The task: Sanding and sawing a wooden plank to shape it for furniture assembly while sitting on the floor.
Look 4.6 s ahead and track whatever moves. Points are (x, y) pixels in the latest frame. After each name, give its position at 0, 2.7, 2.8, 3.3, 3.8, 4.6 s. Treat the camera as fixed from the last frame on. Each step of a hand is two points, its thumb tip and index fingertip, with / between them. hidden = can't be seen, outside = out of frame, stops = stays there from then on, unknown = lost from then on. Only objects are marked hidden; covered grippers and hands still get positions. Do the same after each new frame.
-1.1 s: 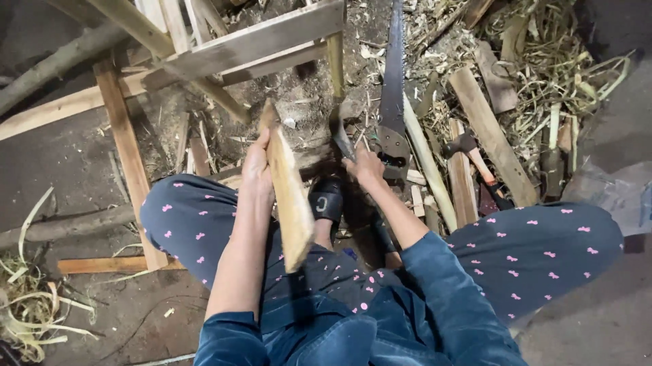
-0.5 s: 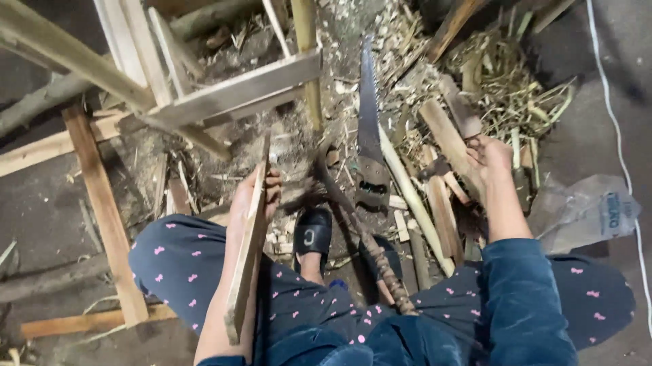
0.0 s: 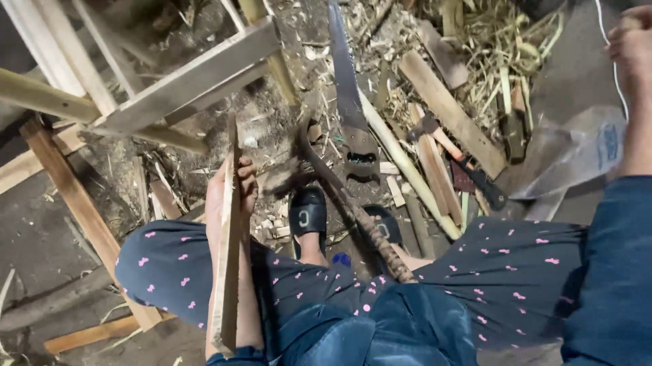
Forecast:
short pale wooden plank: (227, 234) (258, 183) (258, 183) (287, 170) (260, 165) (290, 174)
folded maroon sandpaper: hidden hidden hidden (373, 111) (403, 69) (340, 75)
left hand: (229, 154)/(242, 160) (494, 254)/(496, 246) (416, 214)/(416, 206) (304, 182)/(295, 179) (270, 222)/(278, 155) (296, 172)/(316, 155)
right hand: (620, 31)/(622, 18) (515, 74)/(510, 63) (488, 80)/(483, 68) (384, 109)/(389, 97) (409, 85)/(428, 23) (344, 104)/(326, 94)

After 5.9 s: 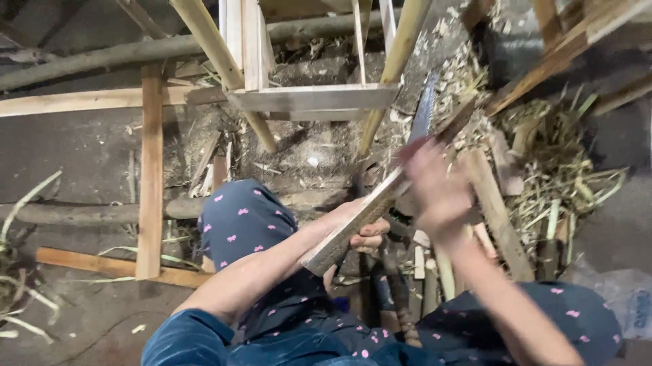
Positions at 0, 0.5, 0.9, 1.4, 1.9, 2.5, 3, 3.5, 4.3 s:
short pale wooden plank: (389, 188) (382, 176) (374, 178) (374, 177) (368, 174) (371, 170) (390, 185) (413, 182) (409, 185)
folded maroon sandpaper: (416, 158) (404, 151) (344, 221) (365, 190) (375, 179) (336, 218) (425, 127) (447, 127) (462, 115)
left hand: (366, 188)/(360, 219) (375, 172)/(383, 185) (370, 166)/(377, 192) (364, 180)/(373, 172) (362, 190)/(378, 181) (369, 165)/(380, 177) (381, 185)/(385, 194) (389, 199)/(394, 190) (387, 198)/(391, 185)
right hand: (458, 163)/(421, 148) (411, 168)/(398, 147) (361, 221)/(352, 205) (365, 219)/(352, 197) (369, 199)/(358, 183) (350, 228)/(338, 204) (416, 151)/(411, 124) (447, 138)/(444, 118) (457, 128)/(449, 111)

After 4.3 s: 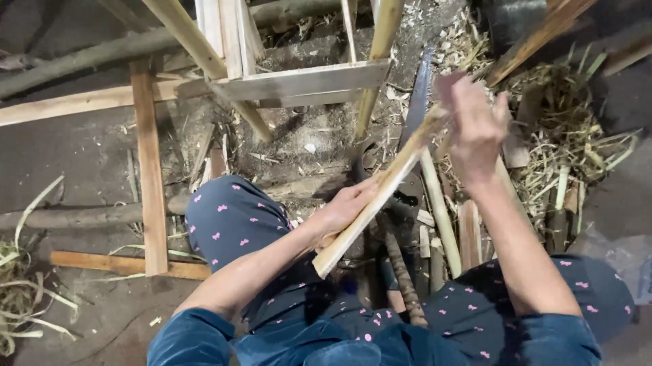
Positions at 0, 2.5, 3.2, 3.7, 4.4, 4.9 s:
short pale wooden plank: (397, 173) (381, 163) (403, 148) (404, 142) (410, 161) (405, 141)
folded maroon sandpaper: (451, 94) (382, 158) (482, 98) (485, 90) (506, 66) (378, 177)
left hand: (378, 187)/(383, 172) (355, 165)/(361, 191) (380, 138)/(393, 195) (385, 147)/(409, 152) (400, 165)/(408, 149) (393, 154)/(405, 140)
right hand: (447, 108)/(438, 90) (391, 161)/(385, 144) (491, 124)/(481, 86) (474, 112)/(485, 83) (483, 88)/(485, 62) (410, 167)/(381, 156)

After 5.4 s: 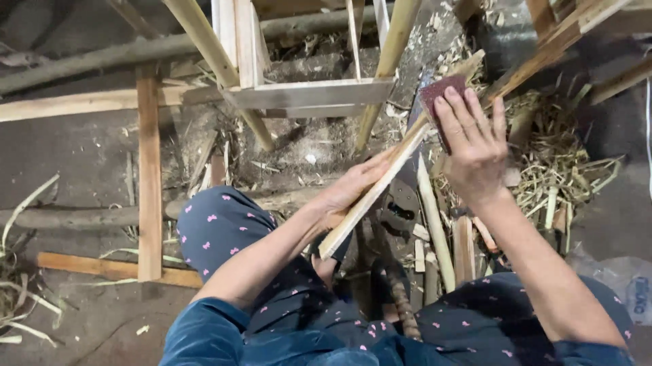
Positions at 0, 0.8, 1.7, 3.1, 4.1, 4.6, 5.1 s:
short pale wooden plank: (402, 155) (398, 149) (402, 145) (336, 140) (348, 154) (345, 147) (343, 139)
folded maroon sandpaper: (445, 105) (374, 183) (371, 179) (351, 88) (412, 148) (355, 190) (363, 88)
left hand: (389, 162)/(396, 145) (392, 153)/(402, 136) (395, 158)/(401, 138) (307, 154)/(351, 174) (350, 177)/(349, 167) (314, 155)/(355, 163) (316, 155)/(362, 172)
right hand: (434, 126)/(424, 101) (388, 191)/(364, 178) (377, 187)/(366, 176) (354, 109)/(347, 98) (415, 166)/(410, 132) (366, 207)/(355, 193) (374, 116)/(356, 103)

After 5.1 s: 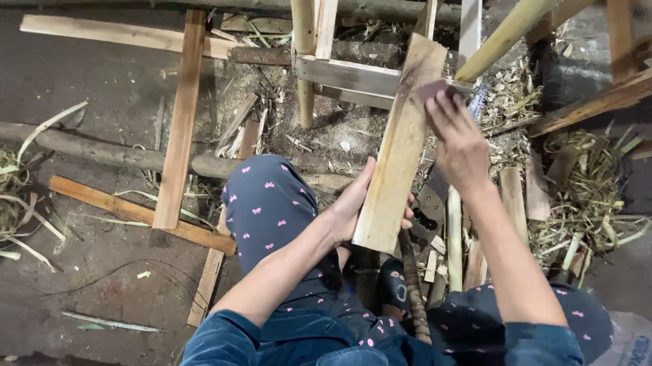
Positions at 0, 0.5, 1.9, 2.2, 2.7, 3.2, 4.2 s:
folded maroon sandpaper: (434, 99) (414, 104) (423, 76) (424, 90) (432, 73) (425, 77) (424, 139)
right hand: (436, 129)/(422, 112) (425, 127)/(408, 110) (438, 99)/(421, 81) (441, 116)/(422, 90) (441, 98)/(426, 71) (439, 104)/(419, 76) (437, 164)/(416, 134)

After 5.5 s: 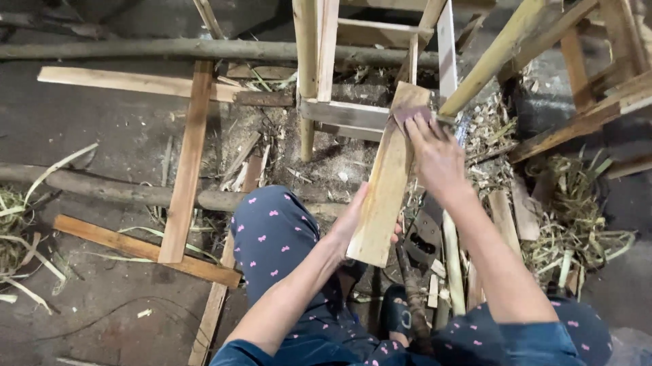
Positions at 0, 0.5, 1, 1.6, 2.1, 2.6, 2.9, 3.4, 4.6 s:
folded maroon sandpaper: (412, 119) (415, 121) (393, 166) (387, 192) (385, 199) (382, 197) (410, 108) (412, 103) (408, 111)
left hand: (365, 175)/(399, 201) (365, 177)/(399, 201) (356, 194)/(395, 223) (351, 194)/(386, 222) (351, 192)/(387, 222) (351, 192)/(387, 220) (353, 190)/(391, 217) (351, 189)/(389, 218) (351, 195)/(389, 223)
right hand: (425, 148)/(410, 124) (427, 150)/(411, 122) (410, 179)/(390, 162) (412, 212)/(382, 193) (403, 213)/(378, 198) (404, 207)/(378, 195) (424, 131)/(404, 113) (426, 130)/(406, 108) (413, 139)/(404, 114)

